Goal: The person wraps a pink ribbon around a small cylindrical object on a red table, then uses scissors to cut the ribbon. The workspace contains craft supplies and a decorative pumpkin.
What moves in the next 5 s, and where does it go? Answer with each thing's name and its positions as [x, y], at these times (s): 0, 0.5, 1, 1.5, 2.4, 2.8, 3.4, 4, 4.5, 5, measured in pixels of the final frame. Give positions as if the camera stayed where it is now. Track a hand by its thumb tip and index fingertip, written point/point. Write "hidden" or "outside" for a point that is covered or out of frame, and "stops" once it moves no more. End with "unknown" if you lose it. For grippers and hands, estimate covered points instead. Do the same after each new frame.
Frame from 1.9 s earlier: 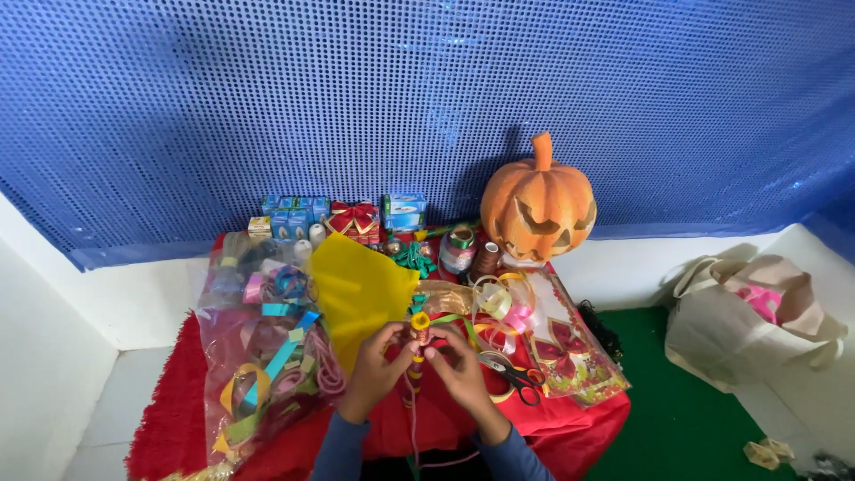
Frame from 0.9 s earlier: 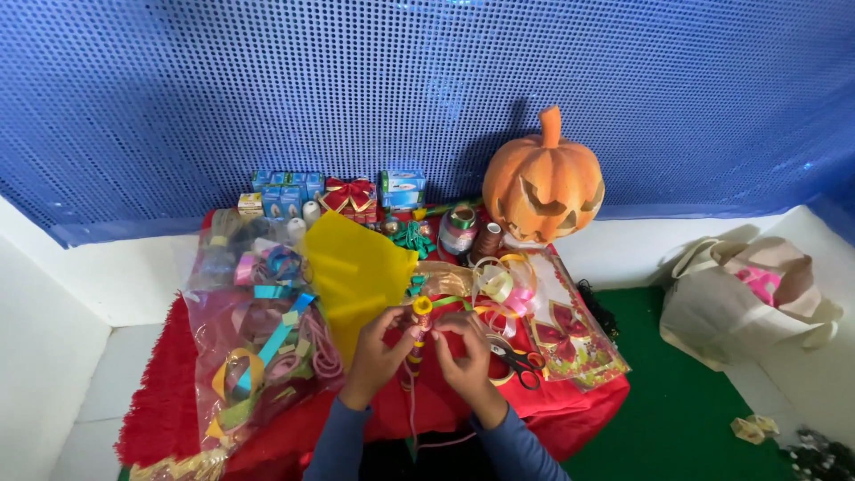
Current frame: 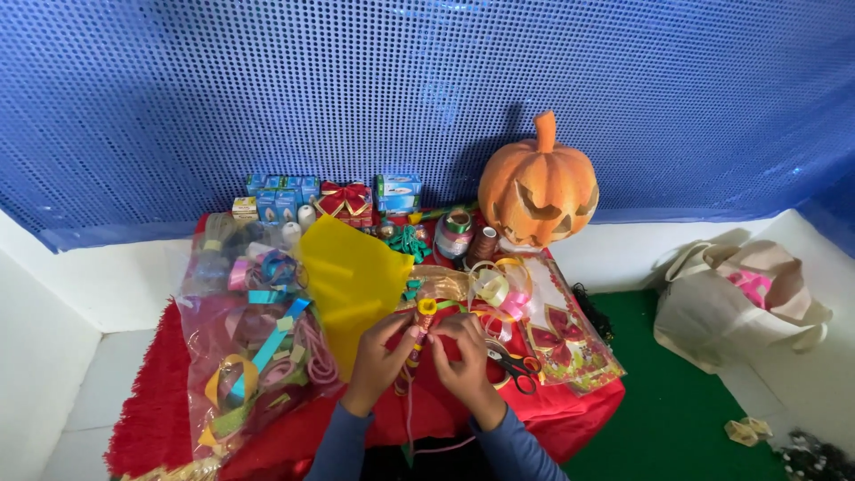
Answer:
thin pink ribbon: [409, 405] [409, 405] [412, 409] [445, 446] [444, 449] [445, 450] [445, 448] [443, 446] [447, 449] [449, 450]
left hand: [418, 328]/[425, 315] [424, 333]/[429, 314] [434, 335]/[434, 313] [440, 331]/[427, 323] [444, 334]/[426, 332] [442, 336]/[427, 332] [444, 338]/[425, 332] [437, 339]/[425, 332] [443, 342]/[435, 326] [449, 340]/[436, 322]
right hand: [431, 333]/[433, 332] [429, 333]/[432, 333] [442, 331]/[446, 332] [455, 334]/[450, 329] [447, 342]/[448, 334] [448, 340]/[449, 335] [445, 341]/[448, 337] [454, 338]/[455, 336] [458, 342]/[458, 341] [461, 346]/[454, 346]

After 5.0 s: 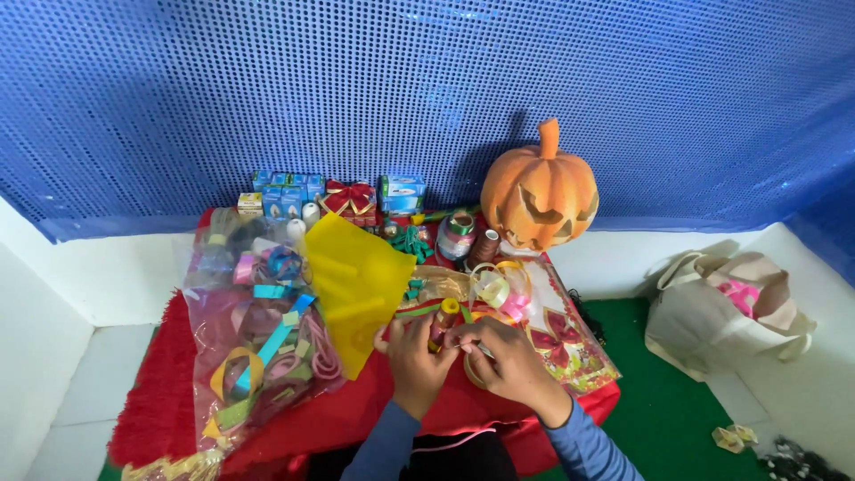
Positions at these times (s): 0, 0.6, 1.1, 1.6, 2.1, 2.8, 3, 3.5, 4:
pink tube with yellow bands: [434, 342] [432, 338] [434, 341] [431, 341] [427, 339] [423, 340] [430, 338] [390, 380] [387, 382]
thin pink ribbon: [452, 445] [448, 445] [450, 445] [413, 426] [412, 421] [410, 421] [414, 438] [434, 445] [434, 445]
left hand: [451, 338]/[439, 320] [441, 328]/[435, 314] [444, 333]/[439, 315] [443, 331]/[438, 323] [439, 331]/[438, 323] [434, 327]/[440, 314] [439, 330]/[442, 313] [436, 361]/[429, 354] [432, 370]/[423, 359]
right hand: [466, 343]/[460, 342] [474, 350]/[470, 350] [465, 357]/[463, 356] [460, 362]/[460, 360] [459, 364]/[456, 362] [463, 350]/[461, 352] [473, 355]/[470, 356] [463, 359]/[462, 365] [446, 369]/[446, 373]

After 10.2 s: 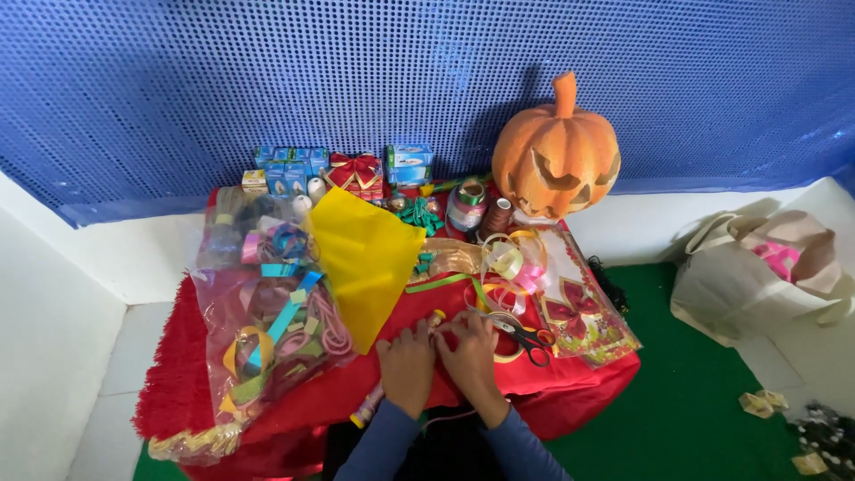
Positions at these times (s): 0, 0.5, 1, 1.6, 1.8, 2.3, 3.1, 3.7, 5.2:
pink tube with yellow bands: [399, 367] [401, 368] [402, 370] [401, 370] [403, 370] [401, 370] [400, 371] [401, 371] [434, 354]
left hand: [430, 337]/[423, 331] [424, 341]/[421, 324] [427, 339]/[423, 322] [424, 342]/[420, 324] [426, 342]/[421, 324] [433, 339]/[420, 323] [431, 339]/[420, 328] [430, 340]/[419, 326] [452, 345]/[448, 323]
right hand: [438, 335]/[440, 330] [435, 334]/[440, 333] [436, 332]/[443, 332] [434, 335]/[439, 332] [437, 330]/[442, 330] [443, 329]/[443, 325] [437, 327]/[434, 325] [434, 324]/[434, 322] [487, 350]/[480, 340]

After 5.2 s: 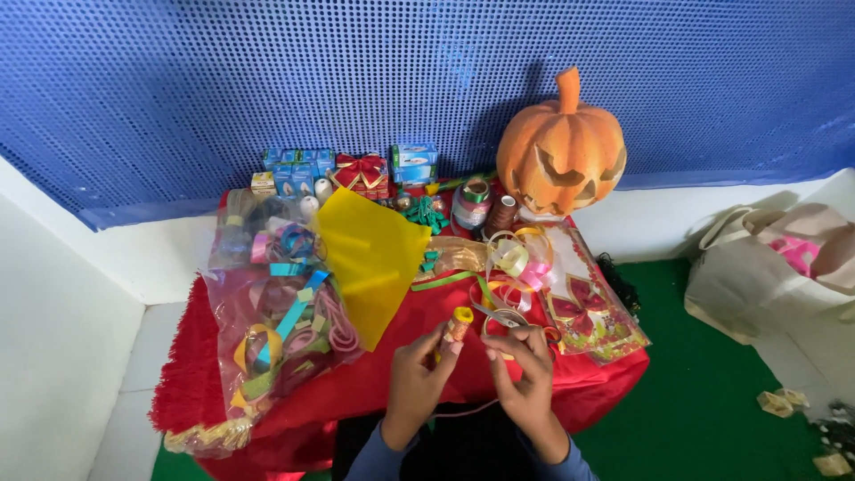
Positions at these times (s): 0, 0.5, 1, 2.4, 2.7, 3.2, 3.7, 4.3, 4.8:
pink tube with yellow bands: [440, 353] [450, 365] [455, 364] [452, 375] [455, 371] [454, 367] [454, 369] [451, 371] [458, 377]
thin pink ribbon: [453, 414] [452, 425] [454, 422] [462, 415] [465, 414] [473, 410] [475, 410] [469, 415] [475, 410]
left hand: [457, 344]/[454, 322] [445, 333]/[456, 319] [441, 340]/[443, 325] [457, 360]/[461, 358] [457, 354]/[467, 359] [469, 363]/[461, 332] [470, 370]/[465, 342] [467, 369]/[464, 358] [474, 375]/[464, 371]
right hand: [492, 349]/[485, 338] [454, 382]/[455, 349] [457, 379]/[452, 356] [467, 362]/[467, 356] [470, 357]/[474, 352] [472, 357]/[474, 353] [471, 356]/[478, 352] [467, 357]/[467, 349] [477, 364]/[473, 356]

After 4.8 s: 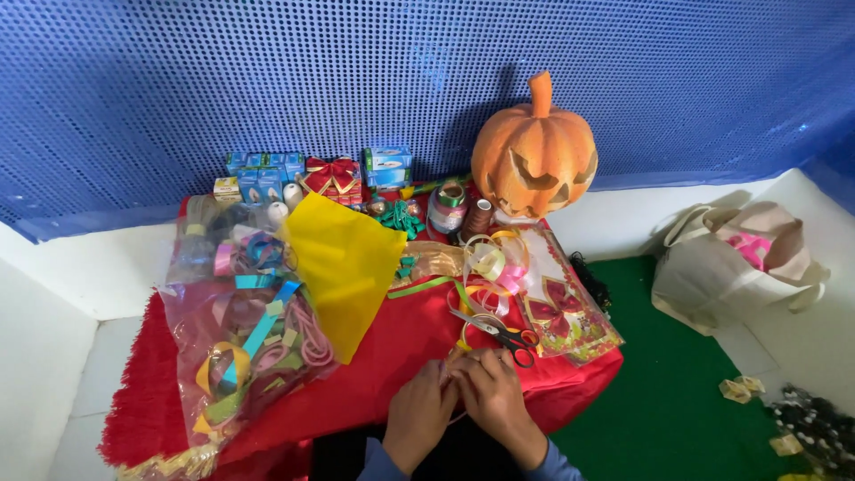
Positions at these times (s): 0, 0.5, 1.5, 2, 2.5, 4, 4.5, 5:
pink tube with yellow bands: [440, 385] [436, 390] [423, 383] [421, 383] [416, 380] [469, 376] [418, 389] [406, 421]
thin pink ribbon: [457, 418] [466, 413] [457, 419] [454, 424] [446, 428] [488, 380] [435, 437] [426, 434]
black and red scissors: [508, 338] [508, 338] [508, 338] [508, 338] [508, 338] [547, 335] [508, 333] [489, 349]
roll of yellowish tape: [484, 337] [484, 337] [484, 337] [484, 337] [484, 337] [481, 338] [457, 345] [437, 377]
left hand: [456, 382]/[445, 378] [460, 385]/[444, 377] [447, 373]/[436, 380] [442, 375]/[430, 376] [434, 371]/[425, 377] [498, 380]/[485, 361] [419, 351]/[437, 360] [407, 403]/[423, 400]
right hand: [459, 371]/[454, 363] [529, 346]/[525, 343] [556, 331]/[555, 323] [560, 337]/[559, 328] [561, 335]/[575, 326] [535, 350]/[539, 335] [489, 355]/[495, 342] [450, 373]/[462, 356]

